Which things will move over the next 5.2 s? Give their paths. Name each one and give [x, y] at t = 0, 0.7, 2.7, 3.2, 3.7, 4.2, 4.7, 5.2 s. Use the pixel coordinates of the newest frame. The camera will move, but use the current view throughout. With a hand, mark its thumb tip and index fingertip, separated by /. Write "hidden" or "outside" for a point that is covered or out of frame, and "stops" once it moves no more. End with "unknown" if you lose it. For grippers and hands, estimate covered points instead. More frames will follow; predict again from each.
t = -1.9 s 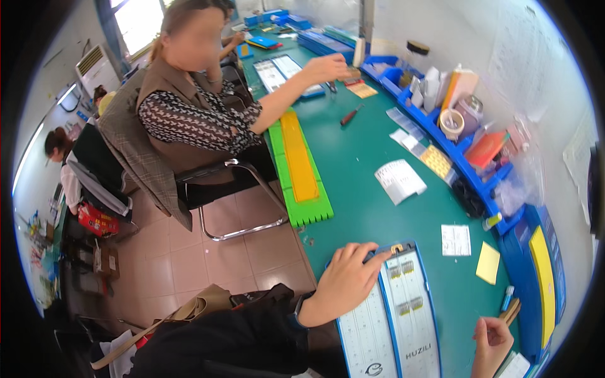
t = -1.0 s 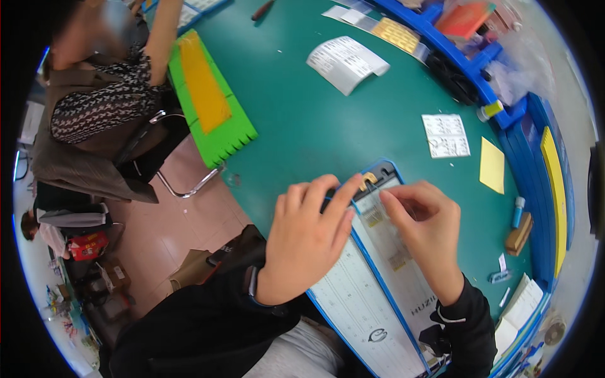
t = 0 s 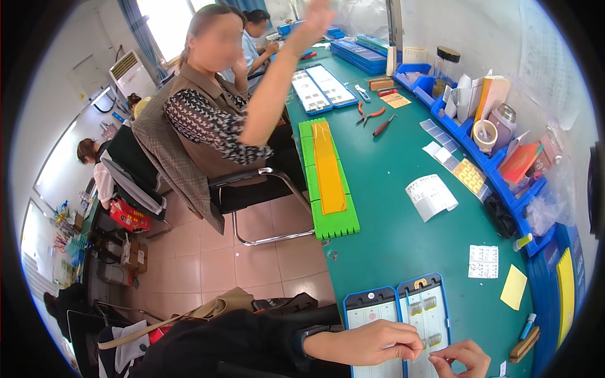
thin fishing line with two hooks: [425, 353] [449, 372] [481, 355] [473, 360] [465, 365] [428, 301] [425, 293] [423, 293]
left hand: [410, 352]/[412, 349] outside/[405, 377] [306, 127]/[329, 114] [508, 226]/[512, 182] [413, 263]/[440, 231] [403, 294]/[416, 273] [400, 303]/[416, 278] [400, 305]/[416, 278]
right hand: [439, 357]/[443, 354] [472, 355]/[473, 356] [486, 359]/[490, 345] [468, 367]/[475, 358] [469, 369]/[472, 365] [430, 308]/[433, 304] [430, 297]/[432, 296] [427, 296]/[428, 297]

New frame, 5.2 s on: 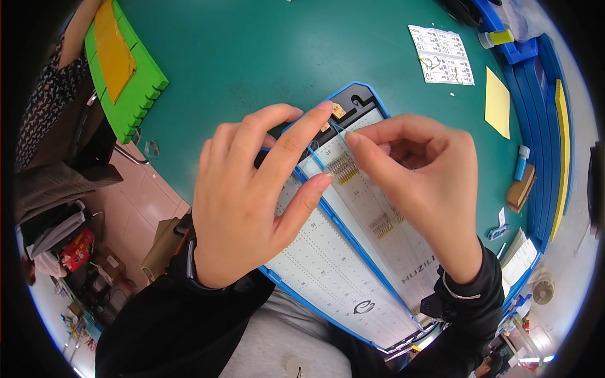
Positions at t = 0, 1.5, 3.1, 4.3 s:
blue HUZILI fishing rig case: [364, 255] [364, 255] [364, 255] [370, 269]
thin fishing line with two hooks: [348, 136] hidden hidden [403, 244]
right hand: [358, 141]/[363, 140] [497, 304]/[508, 288] [471, 288]/[478, 281] [435, 300]/[441, 299]

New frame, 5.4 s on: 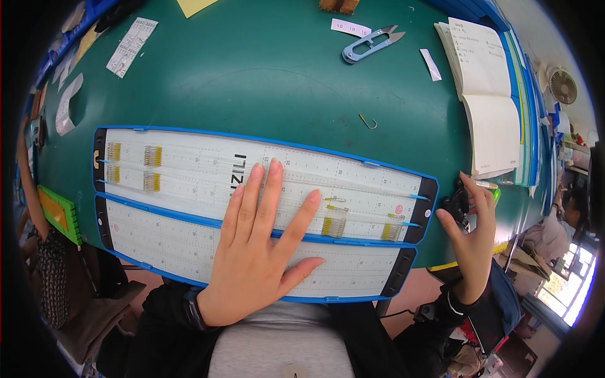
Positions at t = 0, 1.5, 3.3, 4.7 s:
black-handled pliers: [458, 203] [398, 225] [397, 230] hidden
right hand: [442, 217]/[465, 179] [436, 204]/[439, 196] [443, 211]/[446, 206] [390, 128]/[392, 126]

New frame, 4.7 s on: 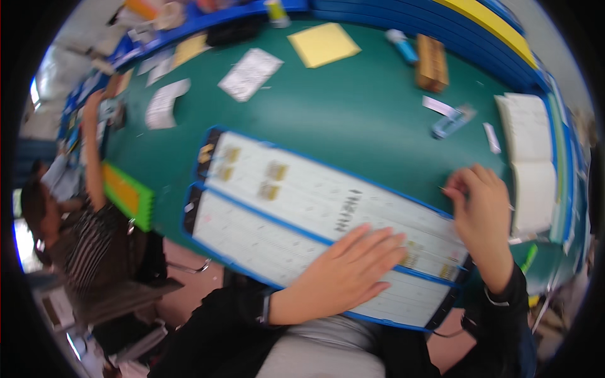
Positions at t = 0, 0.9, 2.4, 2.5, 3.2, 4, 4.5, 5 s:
blue HUZILI fishing rig case: [321, 236] [352, 249] [362, 257] stops
thin fishing line with two hooks: hidden [352, 211] [385, 216] [385, 216] [373, 217] [377, 219] [375, 219] [389, 220]
left hand: [382, 287]/[398, 250] [416, 299]/[436, 249] [404, 296]/[426, 253] [404, 296]/[426, 253] [402, 297]/[428, 256] [403, 296]/[428, 253] stops
right hand: [454, 190]/[456, 188] [463, 253]/[466, 252] [528, 261]/[511, 260] [528, 261]/[511, 260] [528, 262]/[511, 260] [526, 257]/[508, 259] [525, 255]/[507, 258] [524, 252]/[506, 254]

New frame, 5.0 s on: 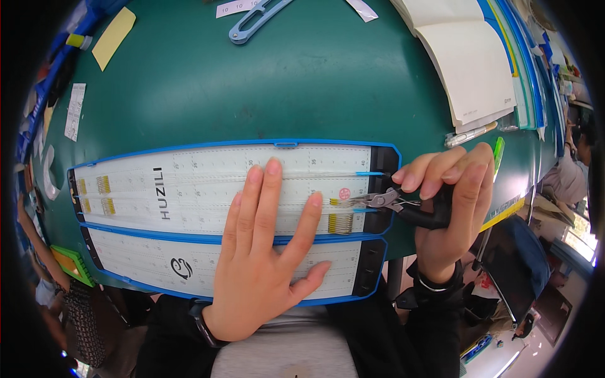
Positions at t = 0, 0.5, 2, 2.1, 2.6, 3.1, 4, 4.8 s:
blue HUZILI fishing rig case: [227, 238] [225, 236] [203, 250] stops
black-handled pliers: [403, 206] [413, 207] [477, 183] [471, 204] [333, 239] [332, 234] [337, 235] [331, 235]
thin fishing line with two hooks: [203, 194] [199, 193] hidden hidden [151, 218] stops
left hand: [313, 263]/[318, 200] [314, 261]/[311, 196] [234, 271]/[185, 219] [250, 278]/[211, 220] [271, 273]/[254, 262] [273, 273]/[255, 264] [272, 273]/[253, 264] [270, 272]/[249, 269]
right hand: [488, 170]/[453, 175] [500, 180]/[463, 180] [520, 171]/[503, 176] [525, 192]/[505, 194] [397, 217]/[389, 214] [393, 214]/[384, 216] [392, 208]/[394, 217] [386, 201]/[386, 213]

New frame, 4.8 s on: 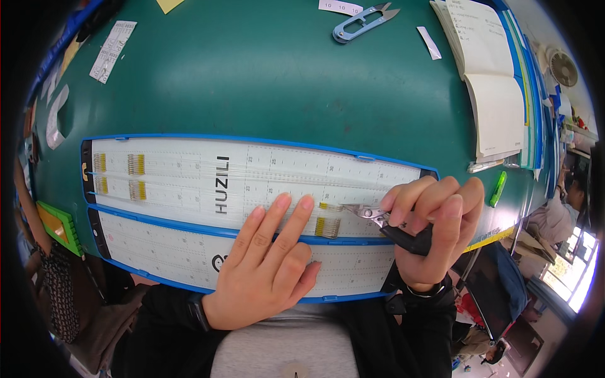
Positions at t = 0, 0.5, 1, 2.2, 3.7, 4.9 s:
black-handled pliers: [391, 227] [394, 226] hidden [483, 205] [483, 205] hidden
thin fishing line with two hooks: hidden hidden hidden [496, 230] outside [129, 188]
left hand: [310, 261]/[295, 256] [308, 262]/[294, 258] [293, 266]/[297, 221] [281, 264]/[289, 232] [160, 322]/[189, 329] [90, 194]/[82, 177]
right hand: [454, 200]/[445, 211] [459, 200]/[449, 210] [451, 189]/[476, 176] [491, 237]/[496, 236] unknown

